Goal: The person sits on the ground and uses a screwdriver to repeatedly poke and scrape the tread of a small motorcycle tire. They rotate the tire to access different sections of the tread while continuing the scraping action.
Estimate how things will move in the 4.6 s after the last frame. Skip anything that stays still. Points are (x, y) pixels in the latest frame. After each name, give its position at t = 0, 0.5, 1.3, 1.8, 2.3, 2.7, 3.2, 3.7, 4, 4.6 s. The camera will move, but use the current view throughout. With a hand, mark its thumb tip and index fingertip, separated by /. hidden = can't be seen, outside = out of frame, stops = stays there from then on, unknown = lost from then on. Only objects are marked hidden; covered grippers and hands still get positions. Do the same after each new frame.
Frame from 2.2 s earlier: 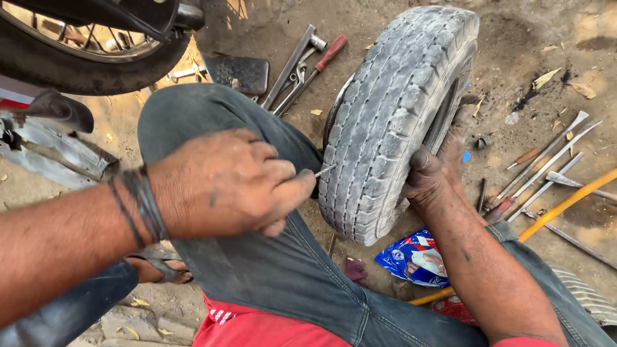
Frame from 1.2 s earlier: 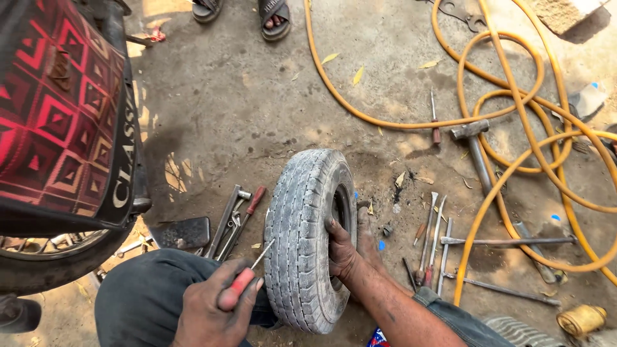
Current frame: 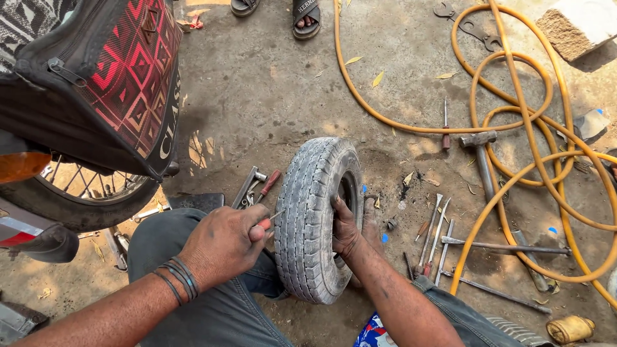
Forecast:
small worn grey tire on metal rim: (318, 220) (316, 218) (322, 223) (322, 220) (326, 214) (328, 215) (322, 228) (322, 215) (328, 210) (325, 215)
red-handled screwdriver with twisted shaft: (265, 224) (262, 224) (255, 218) (288, 218) (283, 229) (282, 183) (319, 183) (256, 215) (275, 235) (269, 184)
left hand: (269, 233)/(256, 228) (265, 236)/(261, 221) (262, 224)/(256, 219) (295, 225)/(278, 222) (288, 241)/(280, 224) (290, 200)/(278, 191) (304, 196)/(305, 189) (267, 219)/(249, 220) (288, 235)/(273, 227) (280, 197)/(263, 189)
right hand: (335, 196)/(307, 192) (331, 197)/(303, 195) (344, 210)/(309, 206) (341, 203)/(310, 201) (353, 195)/(318, 191) (358, 203)/(324, 196) (343, 207)/(315, 200) (348, 203)/(314, 195) (353, 192)/(319, 184) (357, 200)/(321, 189)

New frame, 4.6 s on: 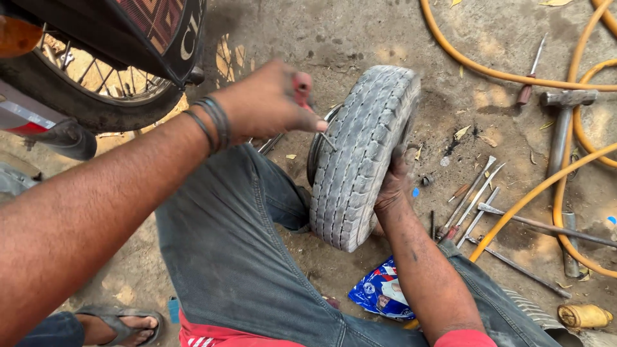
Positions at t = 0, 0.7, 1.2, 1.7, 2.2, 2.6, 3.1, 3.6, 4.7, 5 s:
small worn grey tire on metal rim: (362, 157) (354, 161) (368, 153) (367, 156) (371, 168) (360, 156) (355, 163) (372, 154) (364, 158) (362, 165)
red-handled screwdriver with twisted shaft: (308, 111) (300, 114) (302, 162) (319, 103) (305, 103) (295, 104) (342, 90) (309, 98) (292, 117) (377, 117)
left hand: (320, 128)/(301, 116) (317, 147)/(300, 128) (320, 167)/(300, 159) (334, 125)/(305, 112) (365, 140)/(354, 135) (316, 117)/(295, 102) (340, 127)/(343, 98) (328, 117)/(300, 105) (303, 115)/(292, 116) (354, 122)/(354, 116)
right hand: (405, 147)/(363, 127) (392, 155)/(364, 142) (412, 144)/(368, 125) (411, 148)/(367, 128) (400, 137)/(368, 122) (397, 125)/(362, 108) (388, 130)/(356, 118) (411, 130)/(373, 115) (401, 134)/(360, 120) (389, 138)/(355, 129)

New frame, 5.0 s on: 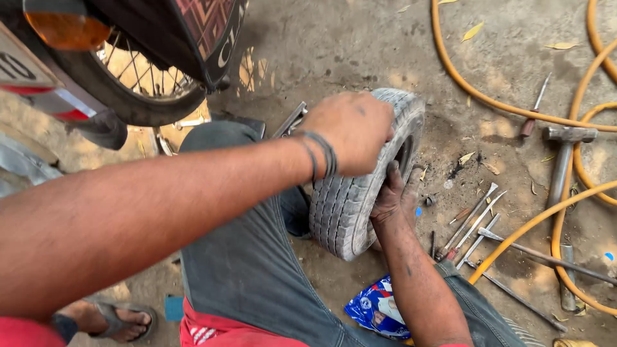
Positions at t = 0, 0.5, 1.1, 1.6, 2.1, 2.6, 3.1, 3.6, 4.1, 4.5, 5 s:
small worn grey tire on metal rim: (368, 181) (383, 169) (398, 168) (390, 168) (415, 144) (409, 126) (411, 127) (413, 121) (414, 121) (407, 125) (405, 122)
red-handled screwdriver with twisted shaft: (389, 135) (340, 182) (351, 149) (368, 115) (407, 83) (414, 49) (421, 53) (424, 49) (426, 50) (424, 47) (422, 47)
left hand: (367, 139)/(368, 133) (339, 196)/(336, 177) (354, 150)/(350, 163) (371, 114)/(362, 117) (408, 93)/(396, 88) (415, 55)/(406, 52) (419, 61)/(410, 58) (424, 55)/(411, 56) (430, 58)/(419, 54) (427, 55)/(420, 53) (420, 55)/(415, 56)
right hand: (397, 157)/(364, 147) (422, 157)/(385, 136) (454, 156)/(411, 129) (442, 167)/(400, 141) (436, 152)/(402, 132) (388, 146)/(371, 138) (365, 149)/(360, 137) (409, 142)/(390, 123) (407, 147)/(393, 128) (383, 162)/(379, 136) (427, 145)/(408, 122)

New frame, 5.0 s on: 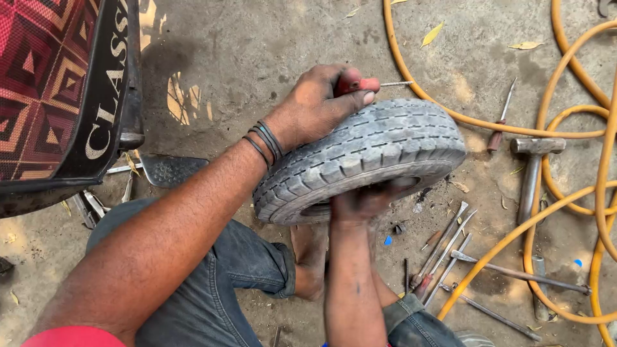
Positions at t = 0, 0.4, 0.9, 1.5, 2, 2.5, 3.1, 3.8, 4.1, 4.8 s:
small worn grey tire on metal rim: (362, 161) (362, 160) (361, 160) (362, 160) (369, 176) (358, 165) (361, 170) (368, 210) (325, 208) (331, 204)
red-handled screwdriver with twisted shaft: (369, 85) (371, 84) (371, 86) (372, 88) (382, 103) (360, 88) (361, 87) outside outside (217, 326)
left hand: (367, 98)/(363, 93) (369, 98)/(361, 94) (369, 100)/(360, 92) (367, 105)/(356, 97) (376, 119)/(373, 113) (358, 99)/(355, 94) (362, 96)/(357, 90) outside/(240, 332) outside/(224, 328) (220, 346)/(219, 310)
right hand: (390, 178)/(368, 148) (366, 176)/(342, 151) (355, 198)/(340, 152) (317, 213)/(316, 167) (329, 210)/(358, 182) (396, 176)/(373, 148) (393, 195)/(365, 154) (423, 232)/(371, 185) (348, 238)/(319, 207) (351, 239)/(321, 217)

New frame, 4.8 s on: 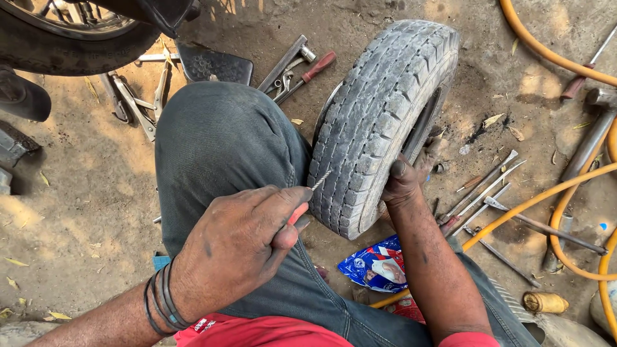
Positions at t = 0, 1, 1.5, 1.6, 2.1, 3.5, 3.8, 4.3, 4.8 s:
small worn grey tire on metal rim: (384, 127) (382, 127) (385, 132) (384, 131) (389, 124) (513, 124) (509, 123) (417, 128) (417, 126)
red-handled screwdriver with twisted shaft: (300, 210) (302, 207) (313, 212) (314, 216) (324, 197) (481, 88) (475, 87) (329, 194) (333, 188)
left hand: (300, 229)/(304, 194) (306, 225)/(307, 194) (309, 232)/(305, 215) (304, 232)/(305, 216) (313, 217)/(314, 203) (484, 114)/(486, 78) (485, 110)/(477, 83) (329, 214)/(339, 163) (339, 214)/(352, 165)
right hand: (401, 165)/(367, 141) (399, 168)/(363, 141) (397, 183)/(357, 150) (396, 179)/(357, 146) (414, 155)/(370, 122) (580, 165)/(551, 97) (561, 164)/(524, 96) (479, 145)/(429, 96) (476, 151)/(423, 98)

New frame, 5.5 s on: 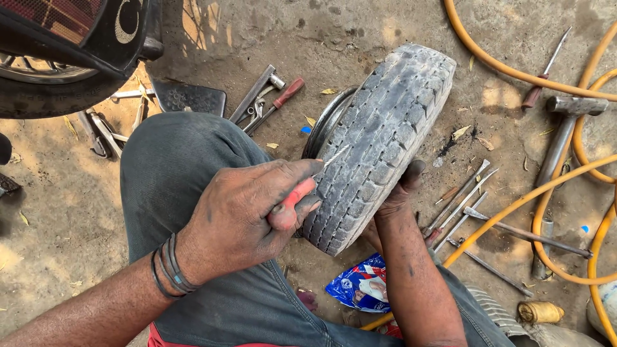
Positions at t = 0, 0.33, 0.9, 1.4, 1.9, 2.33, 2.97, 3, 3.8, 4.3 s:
small worn grey tire on metal rim: (376, 149) (375, 148) (385, 139) (369, 150) (366, 158) (362, 157) (357, 156) stops
red-handled screwdriver with twisted shaft: (305, 187) (301, 175) (338, 155) (324, 130) (280, 225) (284, 216) (286, 193) (287, 191) (280, 192) (278, 190)
left hand: (312, 211)/(313, 163) (318, 197)/(324, 154) (331, 174)/(352, 134) (335, 157)/(330, 117) (277, 246)/(288, 204) (291, 237)/(295, 197) (287, 209)/(277, 196) (290, 204)/(275, 195) (281, 215)/(284, 188) (283, 217)/(288, 189)
right hand: (424, 168)/(378, 128) (423, 174)/(373, 130) (441, 157)/(381, 111) (400, 164)/(366, 130) (400, 191)/(361, 148) (394, 193)/(362, 143) (396, 181)/(361, 139) (395, 182)/(361, 139) (392, 188)/(363, 138) (386, 188)/(362, 140)

